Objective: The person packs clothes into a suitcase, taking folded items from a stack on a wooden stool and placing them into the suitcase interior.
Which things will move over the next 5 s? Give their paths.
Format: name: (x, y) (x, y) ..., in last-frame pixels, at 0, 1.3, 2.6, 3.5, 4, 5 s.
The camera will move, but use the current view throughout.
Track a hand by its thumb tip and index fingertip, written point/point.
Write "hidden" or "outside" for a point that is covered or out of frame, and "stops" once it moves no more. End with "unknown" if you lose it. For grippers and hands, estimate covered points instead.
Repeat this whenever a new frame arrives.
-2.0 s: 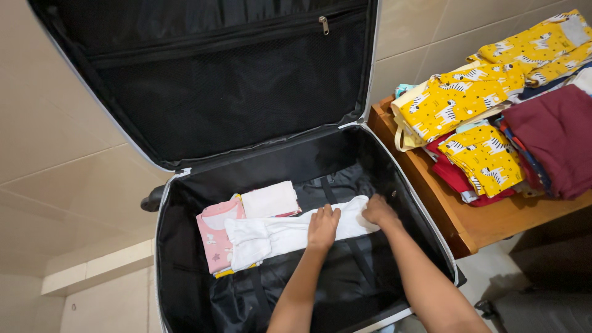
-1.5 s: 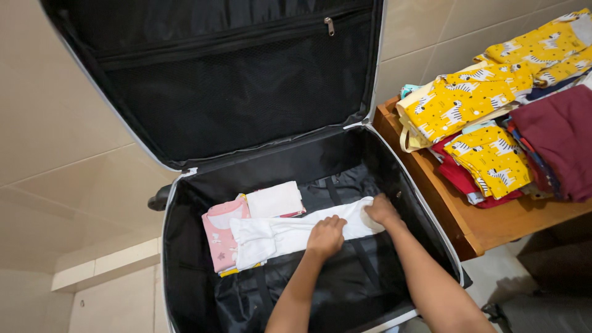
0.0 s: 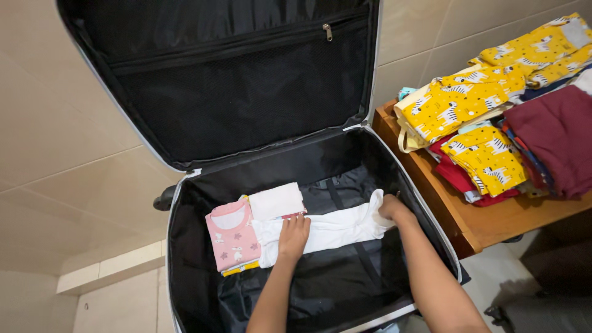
white garment: (320, 231) (321, 230) (293, 238) (292, 238) (279, 234) (231, 236)
left hand: (302, 229)/(305, 222) (318, 235)/(316, 224) (264, 239)/(266, 234) (273, 226)/(262, 233) (267, 211)/(279, 206) (229, 213)/(214, 206)
right hand: (385, 209)/(384, 208) (383, 210)/(383, 210) (318, 225)/(313, 216) (313, 228)/(307, 224) (302, 262)/(302, 248) (247, 247)/(256, 230)

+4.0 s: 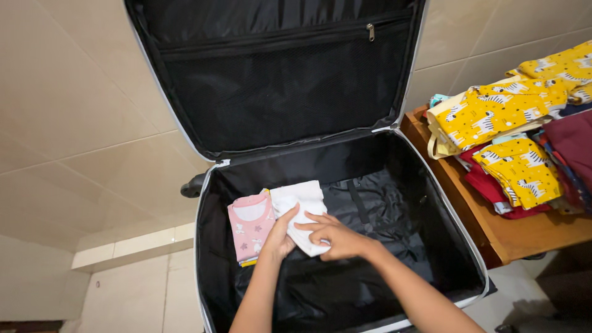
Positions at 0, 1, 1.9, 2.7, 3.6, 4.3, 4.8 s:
white garment: (308, 228) (256, 226) (253, 227) (254, 227) (254, 221) stops
maroon garment: (575, 150) (575, 150) (575, 150) (575, 150) (575, 150) outside outside
left hand: (295, 205)/(305, 202) (255, 204)/(241, 196) (271, 216)/(255, 198) (283, 203)/(267, 190) (526, 187)/(512, 168) (551, 141)/(528, 125) outside
right hand: (327, 258)/(328, 245) (269, 239)/(279, 223) (277, 254)/(283, 240) (334, 210)/(334, 202) (565, 213)/(572, 200) (583, 203)/outside outside

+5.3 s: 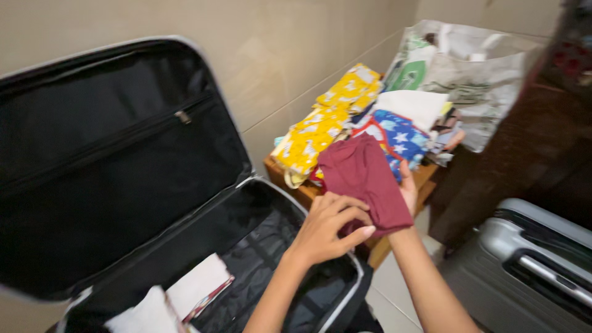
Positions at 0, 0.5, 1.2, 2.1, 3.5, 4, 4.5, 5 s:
maroon garment: (364, 183) (254, 248) (246, 288) (243, 270) stops
left hand: (368, 233)/(364, 221) (237, 246)/(210, 250) (211, 308)/(210, 288) (194, 280)/(196, 276) outside/(206, 315) (189, 316)/(188, 322) (199, 326)/(181, 322) (178, 309)/(175, 314)
right hand: (405, 160)/(366, 149) (253, 236)/(230, 223) (259, 250)/(257, 237) (264, 237)/(255, 234) (295, 253)/(293, 247) (292, 245)/(290, 246) (281, 268)/(281, 260) (278, 259)/(288, 253)

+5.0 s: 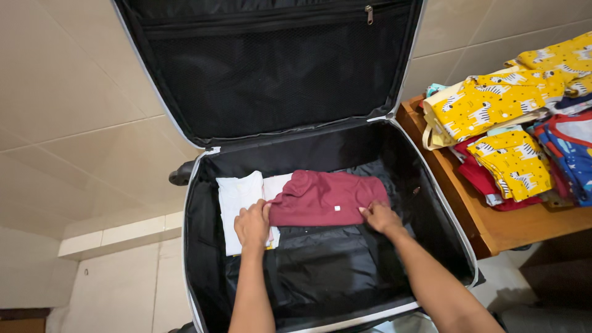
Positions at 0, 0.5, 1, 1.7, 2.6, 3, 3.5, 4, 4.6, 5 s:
maroon garment: (327, 199) (328, 202) (338, 212) (340, 209) (339, 210) (336, 211) (334, 210) (334, 210) (334, 211) (335, 215)
left hand: (269, 204)/(264, 207) (274, 210)/(266, 213) (284, 227)/(269, 219) (281, 201)/(281, 198) (277, 212)/(277, 187) (277, 220)/(274, 206) (284, 228)/(285, 228) (283, 246)/(288, 223) (286, 241)/(288, 237) (288, 227)/(290, 221)
right hand: (361, 210)/(371, 209) (379, 223)/(377, 218) (394, 223)/(396, 221) (342, 229)/(333, 226) (359, 219)/(351, 214) (359, 219)/(348, 214) (359, 222)/(348, 218) (368, 229)/(362, 223) (372, 221)/(370, 223) (375, 213)/(373, 202)

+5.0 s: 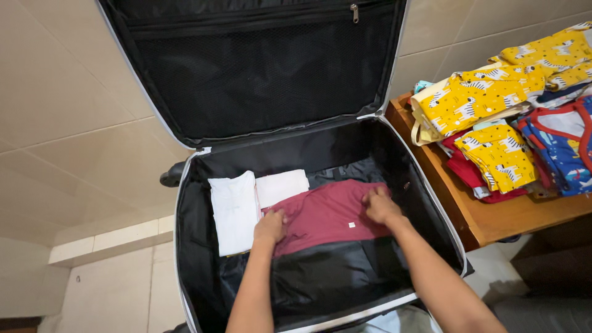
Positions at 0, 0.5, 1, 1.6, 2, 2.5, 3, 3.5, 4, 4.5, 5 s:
left hand: (283, 229)/(284, 222) (293, 241)/(291, 222) (287, 222)/(284, 212) (284, 226)/(278, 222) (283, 226)/(278, 222) (281, 232)/(277, 224) (280, 231)/(277, 226) (279, 218)/(273, 214) (280, 214)/(279, 206) (290, 228)/(291, 214) (289, 236)/(291, 216)
right hand: (369, 212)/(367, 201) (374, 210)/(369, 203) (375, 211)/(367, 199) (374, 206)/(369, 189) (357, 210)/(353, 191) (365, 210)/(362, 206) (369, 211)/(364, 203) (374, 208)/(373, 203) (375, 205)/(374, 202) (370, 226)/(368, 220) (369, 213)/(371, 216)

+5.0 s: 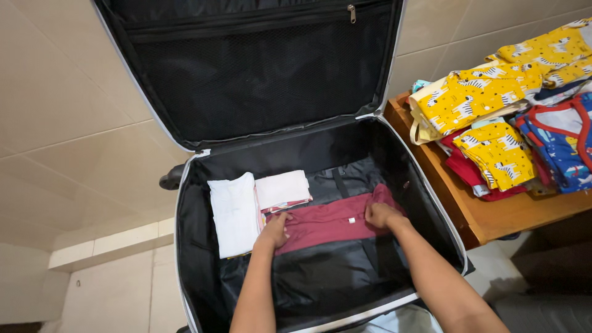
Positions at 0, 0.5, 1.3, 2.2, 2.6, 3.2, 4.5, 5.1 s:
left hand: (288, 237)/(290, 218) (290, 225)/(288, 209) (356, 234)/(356, 217) (358, 233)/(354, 217) (366, 233)/(360, 211) (362, 226)/(351, 209) (370, 236)/(368, 216) (371, 239)/(369, 217)
right hand: (367, 213)/(369, 216) (374, 201)/(375, 183) (388, 190)/(384, 187) (385, 190)/(385, 189) (387, 190)/(384, 189) (387, 193)/(383, 192) (375, 204)/(388, 188) (379, 201)/(386, 192)

